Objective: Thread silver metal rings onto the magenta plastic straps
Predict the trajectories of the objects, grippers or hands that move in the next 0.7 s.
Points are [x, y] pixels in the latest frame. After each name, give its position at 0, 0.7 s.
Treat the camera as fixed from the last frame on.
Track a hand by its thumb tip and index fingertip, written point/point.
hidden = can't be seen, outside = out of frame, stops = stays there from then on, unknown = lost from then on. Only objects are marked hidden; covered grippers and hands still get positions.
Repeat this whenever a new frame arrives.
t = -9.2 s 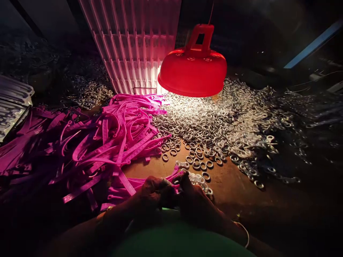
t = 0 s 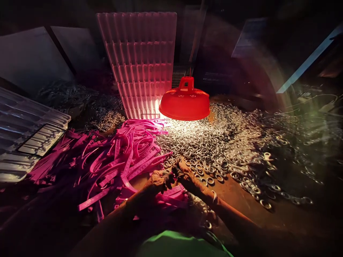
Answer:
magenta plastic strap: [168, 172] [176, 200]
left hand: [176, 174]/[174, 181] [182, 205]/[175, 221]
right hand: [171, 168]/[172, 173] [178, 216]/[176, 204]

